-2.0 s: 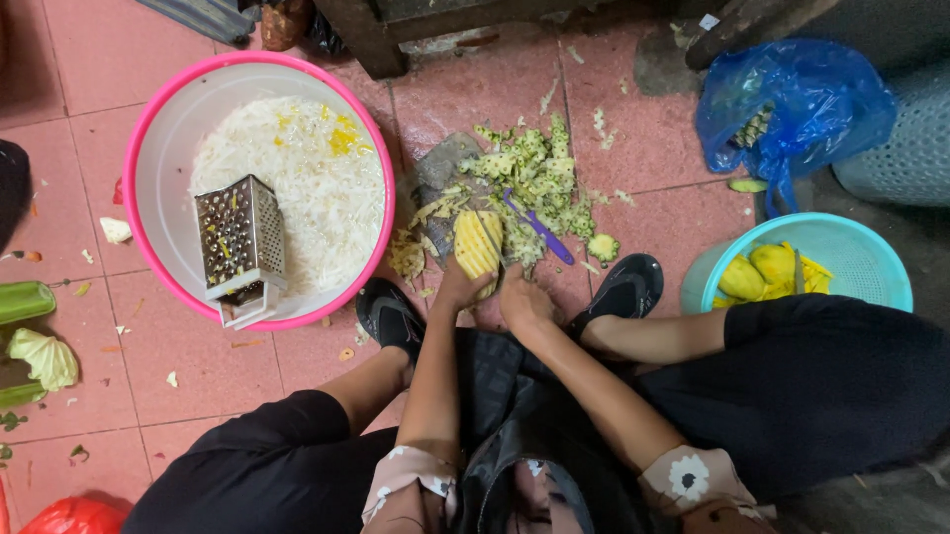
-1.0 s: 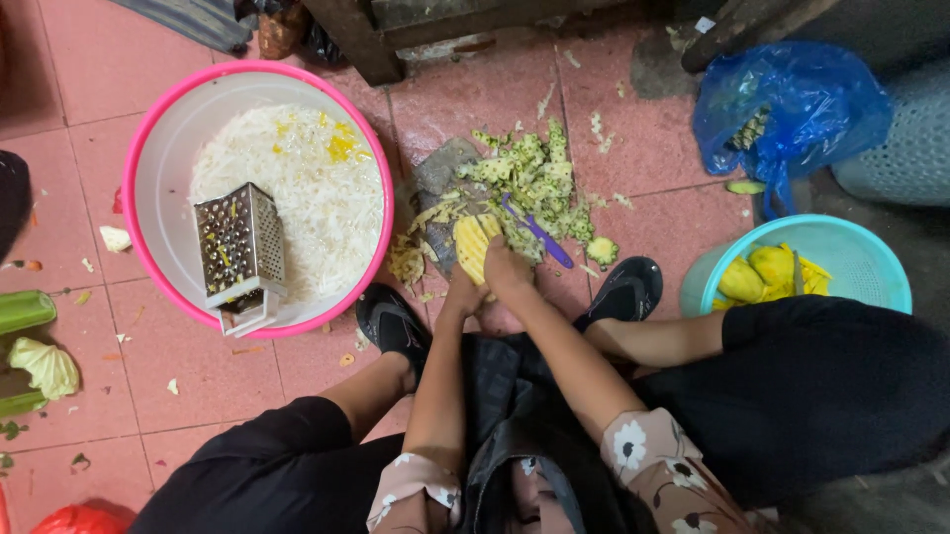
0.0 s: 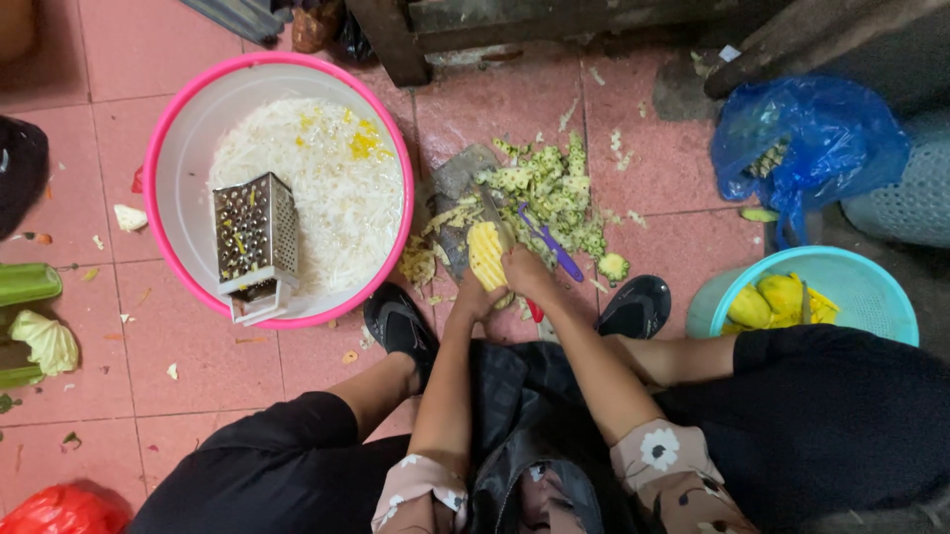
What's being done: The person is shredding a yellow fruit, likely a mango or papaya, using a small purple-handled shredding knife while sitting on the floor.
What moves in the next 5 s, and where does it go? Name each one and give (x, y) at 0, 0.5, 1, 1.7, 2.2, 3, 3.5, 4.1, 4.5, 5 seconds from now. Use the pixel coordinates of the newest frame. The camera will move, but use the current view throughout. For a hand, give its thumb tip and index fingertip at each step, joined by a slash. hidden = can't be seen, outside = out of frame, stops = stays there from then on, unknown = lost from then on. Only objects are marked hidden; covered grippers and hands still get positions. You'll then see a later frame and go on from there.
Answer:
red-handled knife: (506, 248) (532, 256) (517, 262) (498, 237) (538, 259) (545, 268) (544, 270) (522, 249) (528, 232) (520, 268)
left hand: (513, 283)/(481, 270) (496, 285)/(475, 277) (497, 286)/(476, 278) (496, 288)/(475, 281) (501, 294)/(480, 275) (500, 292)/(482, 278) (501, 293)/(483, 279) (497, 289)/(479, 275) (488, 281)/(472, 270) (494, 266)/(465, 247)
right hand: (506, 258)/(514, 261) (533, 268)/(542, 265) (517, 280)/(527, 279) (502, 244)/(506, 245) (537, 269)/(544, 267) (541, 266)/(545, 283) (539, 273)/(539, 285) (516, 248)/(519, 260) (528, 222)/(524, 241) (519, 279)/(530, 281)

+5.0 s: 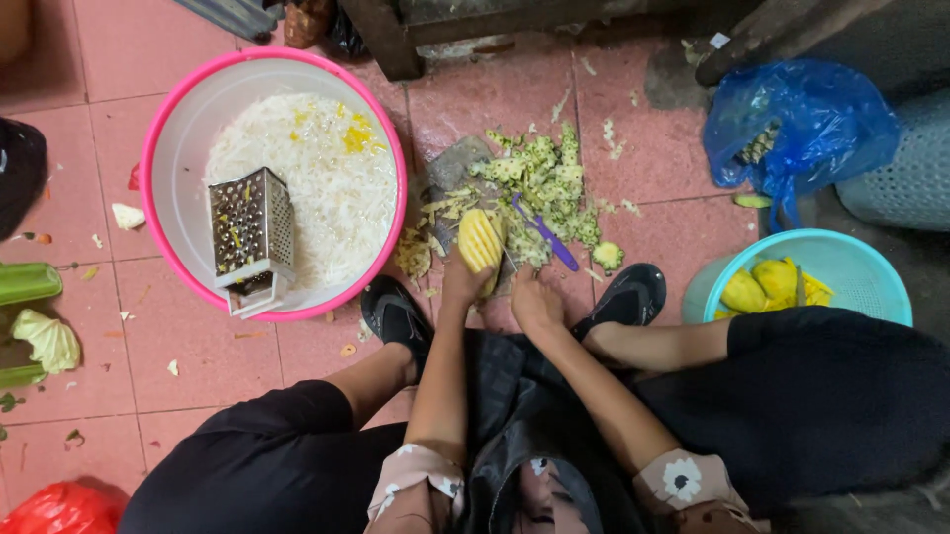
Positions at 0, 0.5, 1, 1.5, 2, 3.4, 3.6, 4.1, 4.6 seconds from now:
red-handled knife: (517, 268) (506, 263) (482, 246) (490, 261) (492, 261) (506, 251) (501, 245) (507, 230) (511, 268)
right hand: (515, 279)/(527, 282) (516, 276)/(521, 278) (491, 258)/(494, 260) (505, 279)/(503, 280) (510, 275)/(507, 278) (505, 253)/(516, 262) (498, 247)/(508, 256) (510, 235)/(518, 242) (508, 279)/(524, 281)

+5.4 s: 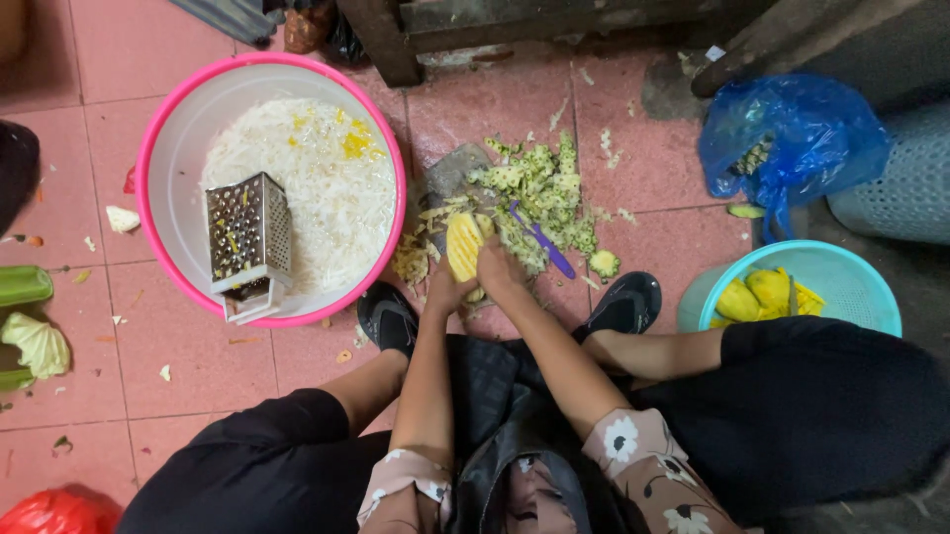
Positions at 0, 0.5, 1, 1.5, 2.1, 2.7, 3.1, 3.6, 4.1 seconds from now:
red-handled knife: (485, 240) (497, 245) (511, 254) (498, 233) (502, 229) (509, 237) (499, 250) (525, 233) (509, 267)
right hand: (485, 246)/(493, 251) (495, 244)/(497, 260) (507, 253)/(511, 269) (493, 235)/(497, 247) (499, 232)/(503, 248) (513, 244)/(519, 247) (499, 254)/(511, 256) (530, 249)/(532, 245) (504, 268)/(515, 277)

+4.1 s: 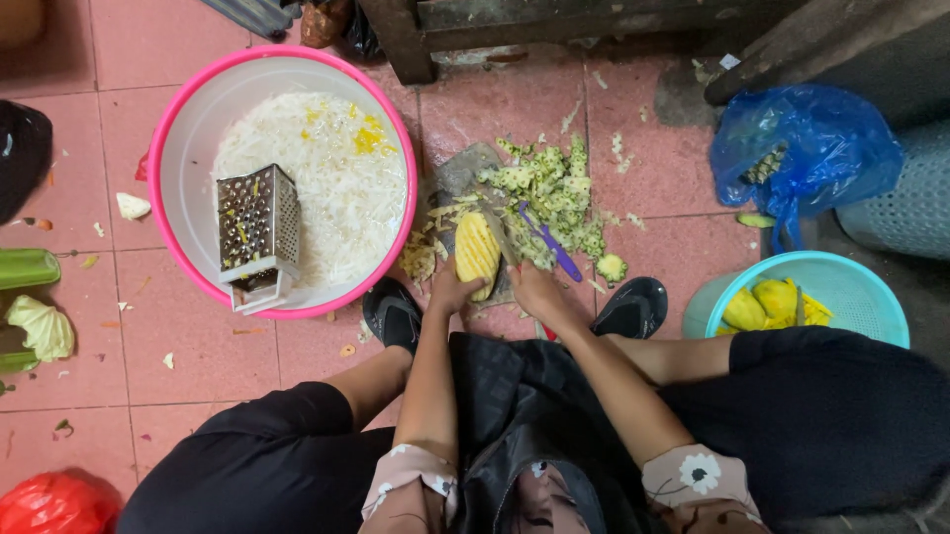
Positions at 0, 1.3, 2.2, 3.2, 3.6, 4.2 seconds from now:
red-handled knife: (515, 267) (504, 261) (514, 260) (498, 238) (511, 242) (530, 254)
left hand: (485, 280)/(465, 261) (486, 281)/(465, 261) (490, 280)/(467, 263) (486, 285)/(464, 264) (487, 275)/(454, 244) (507, 284)/(464, 253)
right hand: (511, 268)/(521, 278) (503, 272)/(515, 278) (512, 264)/(516, 275) (493, 226)/(494, 244) (509, 251)/(522, 254) (532, 259)/(541, 266)

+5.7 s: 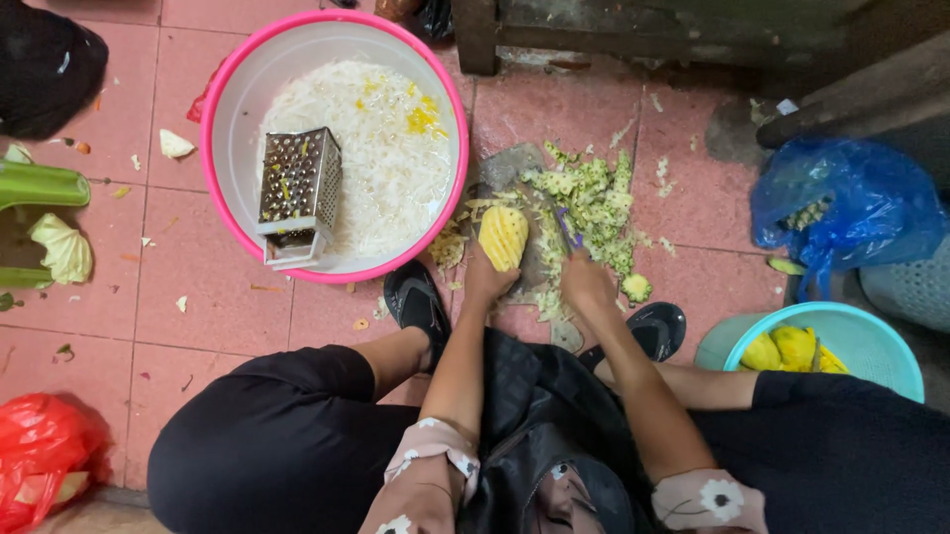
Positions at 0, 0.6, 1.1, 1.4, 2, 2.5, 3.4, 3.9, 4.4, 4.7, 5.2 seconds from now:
peeled yellow pineapple: (503, 240) (505, 251) (510, 247) (513, 248) (513, 250) (514, 261) (509, 263) (508, 261) stops
red-handled knife: (570, 249) (543, 275) (545, 308) (546, 305) (563, 308) (558, 279) (530, 280) (540, 279) (536, 279) (533, 275) (523, 255)
left hand: (520, 271)/(482, 241) (526, 278)/(498, 253) (520, 273)/(502, 255) (526, 275)/(510, 260) (525, 276)/(510, 261) (519, 284)/(497, 266) (527, 281)/(498, 251) stops
right hand: (565, 260)/(577, 266) (544, 290)/(556, 289) (547, 324)/(557, 324) (552, 330)/(565, 332) (558, 327)/(572, 327) (556, 296)/(564, 297) (532, 296)/(544, 293) (540, 289)/(552, 289) (539, 292)/(549, 293) (538, 292)/(545, 293) (525, 266)/(532, 268)

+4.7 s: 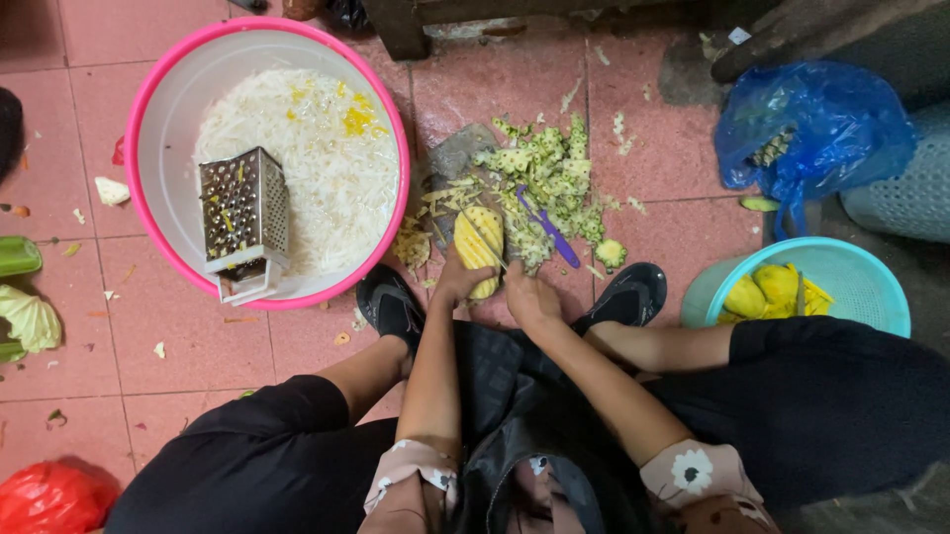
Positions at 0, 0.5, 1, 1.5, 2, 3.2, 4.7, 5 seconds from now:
red-handled knife: (503, 263) (492, 244) (506, 252) (506, 248) (496, 246) (507, 244) (530, 211) (513, 268)
right hand: (511, 279)/(519, 278) (495, 255)/(504, 255) (507, 260)/(518, 268) (506, 255)/(516, 262) (491, 241)/(495, 254) (501, 246)/(516, 251) (543, 218)/(545, 217) (512, 283)/(529, 282)

